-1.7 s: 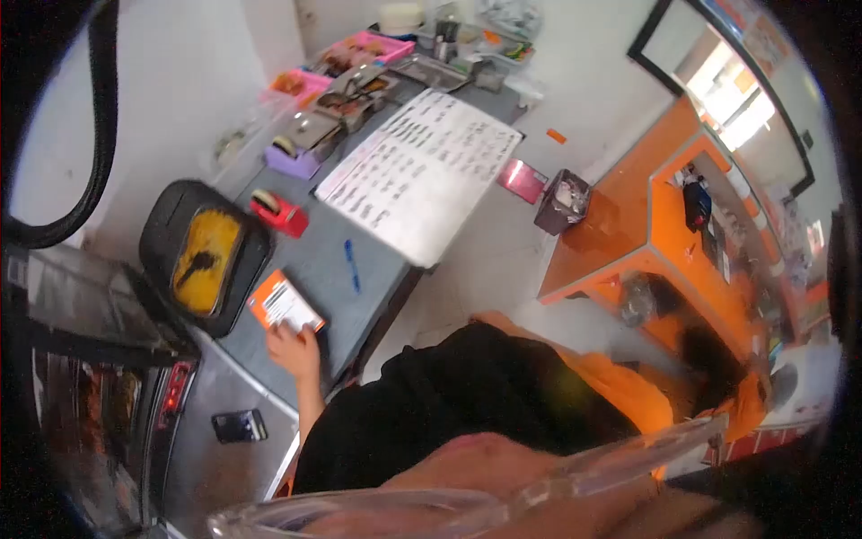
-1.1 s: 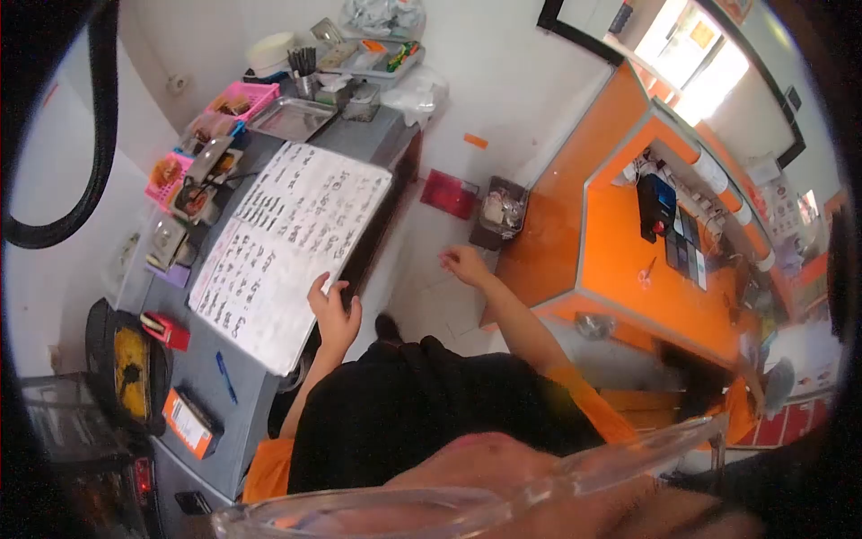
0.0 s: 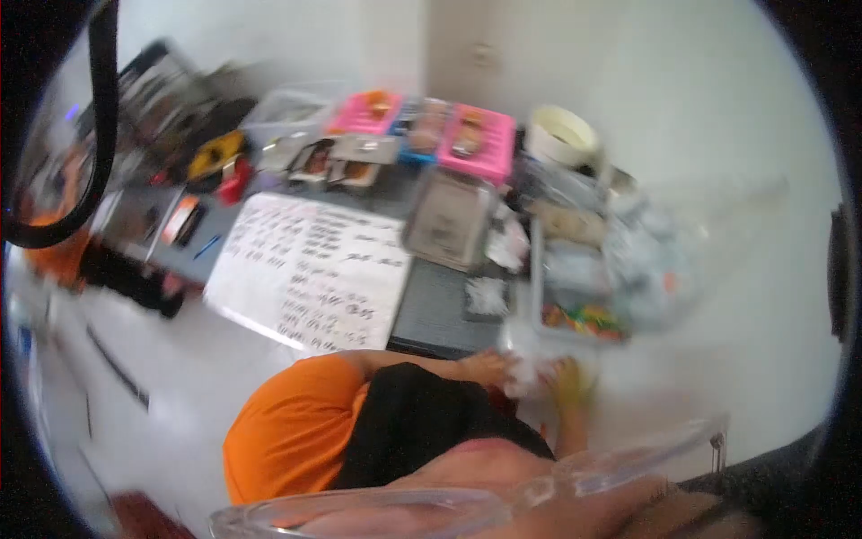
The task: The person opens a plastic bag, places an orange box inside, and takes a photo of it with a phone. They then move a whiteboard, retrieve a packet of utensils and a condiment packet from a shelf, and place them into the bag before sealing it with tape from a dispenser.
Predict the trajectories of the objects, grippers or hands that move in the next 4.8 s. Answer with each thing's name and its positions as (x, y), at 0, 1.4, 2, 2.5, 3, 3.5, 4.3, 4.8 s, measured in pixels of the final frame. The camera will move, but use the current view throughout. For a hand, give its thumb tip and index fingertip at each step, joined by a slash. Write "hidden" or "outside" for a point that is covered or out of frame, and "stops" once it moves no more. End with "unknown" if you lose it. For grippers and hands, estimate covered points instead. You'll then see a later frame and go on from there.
clear plastic carrier bag: (529, 373) (237, 373) (167, 354) (135, 292) (150, 247) (151, 241) (131, 245) (133, 250)
left hand: (491, 389)/(513, 378) (239, 393)/(240, 364) (134, 371)/(129, 362) (111, 307)/(109, 302) (127, 269)/(132, 271) (141, 256)/(141, 254) (132, 263)/(131, 257) (133, 267)/(131, 266)
right hand: (541, 376)/(549, 365) (233, 359)/(229, 344) (202, 343)/(205, 330) (154, 280)/(164, 295) (169, 236)/(170, 241) (159, 239)/(162, 237) (128, 253)/(129, 256) (129, 253)/(130, 256)

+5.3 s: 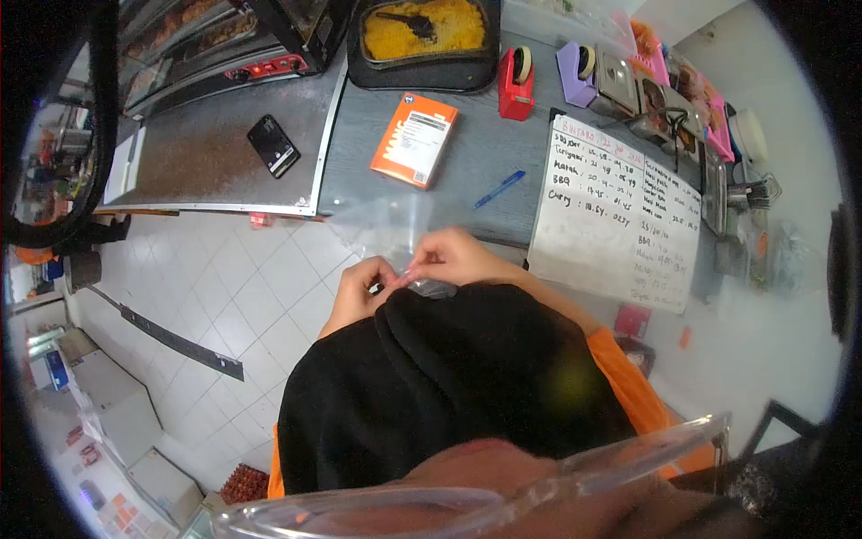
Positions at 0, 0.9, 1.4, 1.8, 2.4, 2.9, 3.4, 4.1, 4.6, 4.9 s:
clear plastic carrier bag: (391, 236) (395, 236) (382, 225) (402, 234) (405, 269) (397, 267) (368, 226) (376, 270) (337, 233) (320, 212)
left hand: (407, 283)/(390, 285) (387, 252)/(374, 259) (400, 270)/(383, 265) (382, 264)/(378, 258) (336, 258)/(355, 254) (263, 300)/(241, 298) (246, 248)/(244, 245) (245, 267)/(252, 250) (234, 250)/(249, 228) (244, 245)/(246, 230)
right hand: (416, 272)/(418, 270) (413, 232)/(420, 257) (384, 250)/(384, 249) (391, 261)/(393, 258) (430, 225)/(427, 244) (523, 239)/(543, 230) (510, 194)/(507, 183) (498, 273)/(474, 260) (419, 237)/(415, 230) (399, 150)/(379, 154)

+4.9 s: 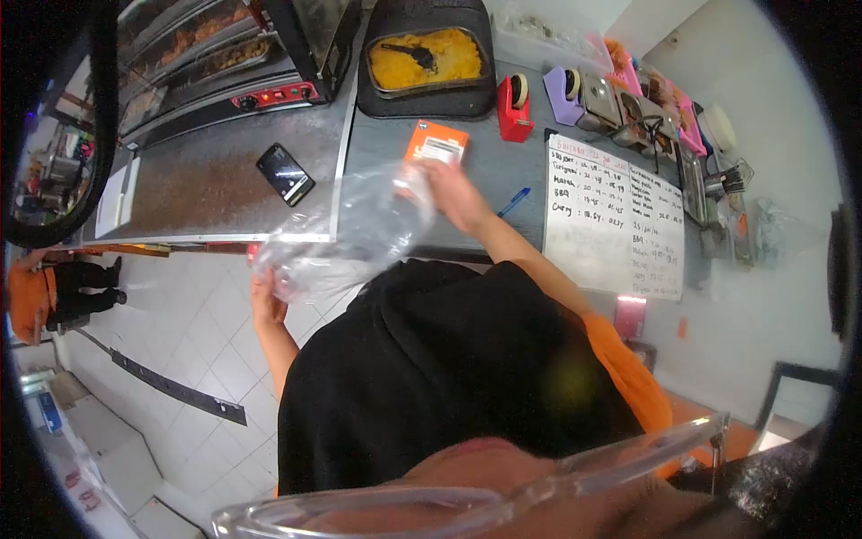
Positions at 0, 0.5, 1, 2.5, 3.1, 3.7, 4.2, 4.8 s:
orange box with white label: (435, 152) (459, 163) (426, 207) (441, 175) (444, 165) (430, 161) (429, 126) (429, 126)
clear plastic carrier bag: (347, 236) (322, 215) (411, 199) (448, 165) (443, 157) (430, 156) (431, 121) (431, 121)
left hand: (270, 270)/(269, 256) (290, 256)/(286, 245) (374, 191)/(375, 195) (384, 144)/(361, 139) (460, 204)/(419, 151) (410, 143)/(397, 133) (405, 215)/(366, 181) (315, 185)/(287, 188)
right hand: (436, 169)/(415, 174) (453, 199)/(477, 155) (468, 229)/(444, 177) (484, 219)/(494, 213) (466, 166)/(467, 153) (453, 146)/(458, 130) (462, 216)/(470, 182) (479, 197)/(473, 188)

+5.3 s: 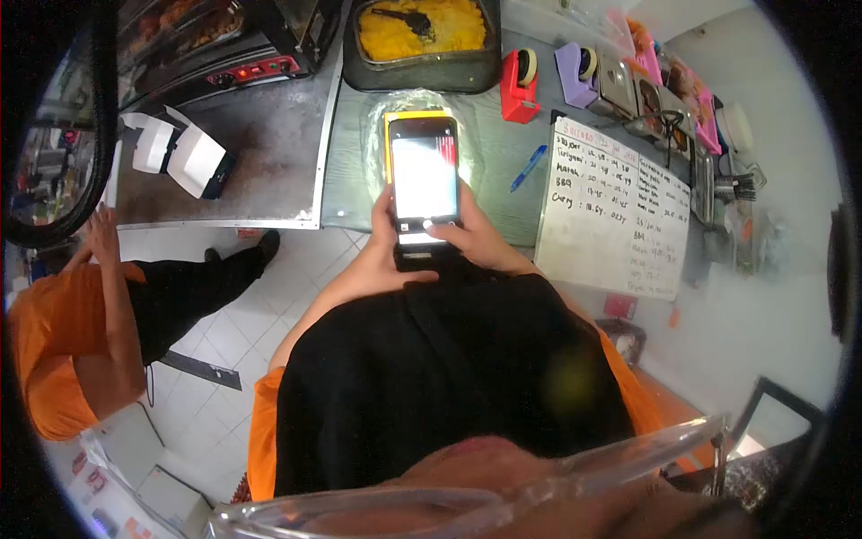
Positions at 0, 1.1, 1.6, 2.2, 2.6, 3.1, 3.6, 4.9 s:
black smartphone: (426, 189) (436, 190) (435, 192) (334, 159) (324, 152) hidden hidden (314, 157)
small clear plastic packet: hidden hidden hidden hidden hidden hidden (732, 224) (611, 225)
left hand: (434, 270)/(389, 183) (435, 257)/(404, 187) (429, 252)/(397, 187) (327, 173)/(309, 162) (315, 147)/(292, 144) (494, 213)/(470, 213) (493, 246)/(470, 247) (605, 239)/(604, 226)
right hand: (431, 229)/(440, 176) (442, 234)/(452, 178) (440, 235)/(448, 178) (429, 225)/(436, 195) (644, 284)/(645, 281) (733, 243)/(732, 240) (733, 227)/(733, 226) (655, 286)/(656, 283)

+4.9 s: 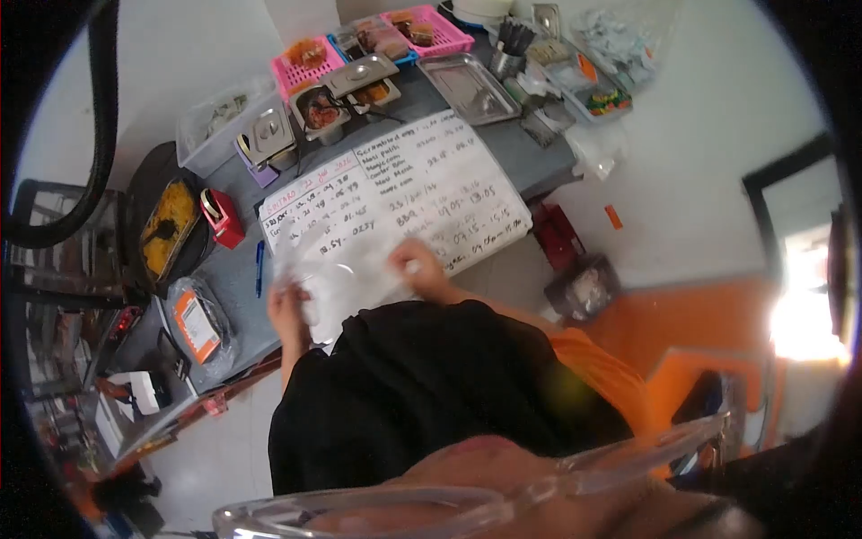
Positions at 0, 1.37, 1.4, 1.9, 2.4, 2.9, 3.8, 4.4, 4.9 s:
clear plastic carrier bag: (201, 325) (201, 325) (201, 325) (201, 325) (201, 325) (201, 325) (211, 318) (177, 341) (191, 329)
whiteboard with handwriting: (393, 216) (482, 344) (493, 350) (545, 342) (560, 331) (563, 364) (392, 516) hidden hidden
small clear plastic packet: (292, 267) (315, 369) (321, 370) (284, 338) (281, 362) (265, 372) (197, 313) (189, 344) hidden
left hand: (291, 285)/(290, 273) (301, 370)/(303, 362) (307, 374)/(308, 366) (275, 344)/(277, 340) (272, 365)/(273, 362) (253, 373)/(255, 365) (195, 351)/(191, 350) (177, 387)/(173, 381) (198, 378)/(208, 371)
right hand: (389, 267)/(393, 262) (499, 404)/(498, 385) (505, 408)/(505, 389) (516, 383)/(527, 369) (517, 347)/(526, 341) (528, 372)/(522, 363) (204, 320)/(204, 307) (193, 374)/(194, 357) (168, 279)/(161, 268)

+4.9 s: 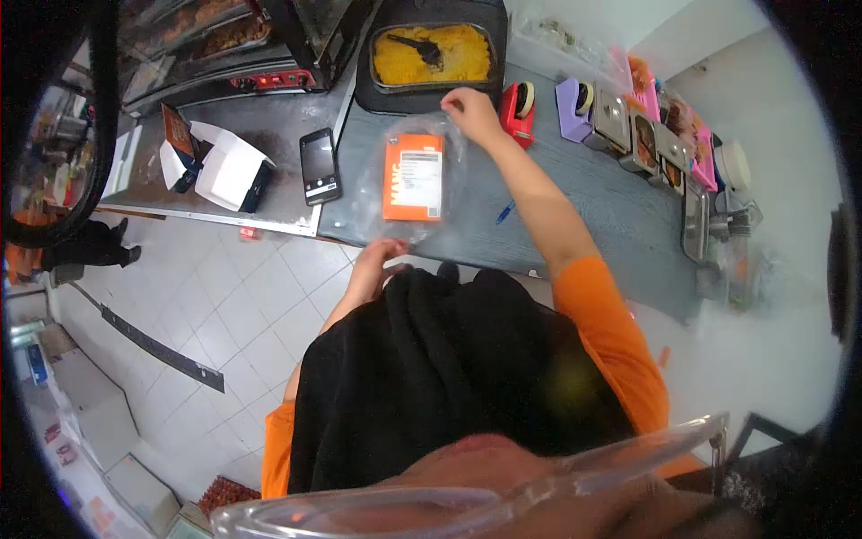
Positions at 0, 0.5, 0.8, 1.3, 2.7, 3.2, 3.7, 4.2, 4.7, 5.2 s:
orange box with white label: (414, 177) (414, 177) (425, 190) (421, 197) (430, 193) (448, 206) (458, 187) (433, 198) (442, 195) (437, 170)
clear plastic carrier bag: (414, 178) (416, 171) (420, 179) (420, 185) (433, 179) (442, 187) (436, 180) (442, 174) (450, 178) (447, 153)
left hand: (397, 241)/(402, 238) (367, 236)/(377, 237) (326, 199)/(333, 199) (378, 206)/(376, 202) (381, 185)/(383, 171) (439, 194)/(435, 160) (416, 232)/(393, 201) (401, 234)/(384, 212) (399, 218)/(394, 206) (388, 203)/(410, 208)
right hand: (443, 113)/(443, 94) (461, 94)/(461, 89) (495, 96)/(483, 84) (466, 171)/(474, 170) (482, 149)/(474, 149) (451, 169)/(451, 147) (413, 230)/(413, 166) (470, 145)/(484, 114) (500, 144)/(515, 115) (471, 136)/(489, 109)

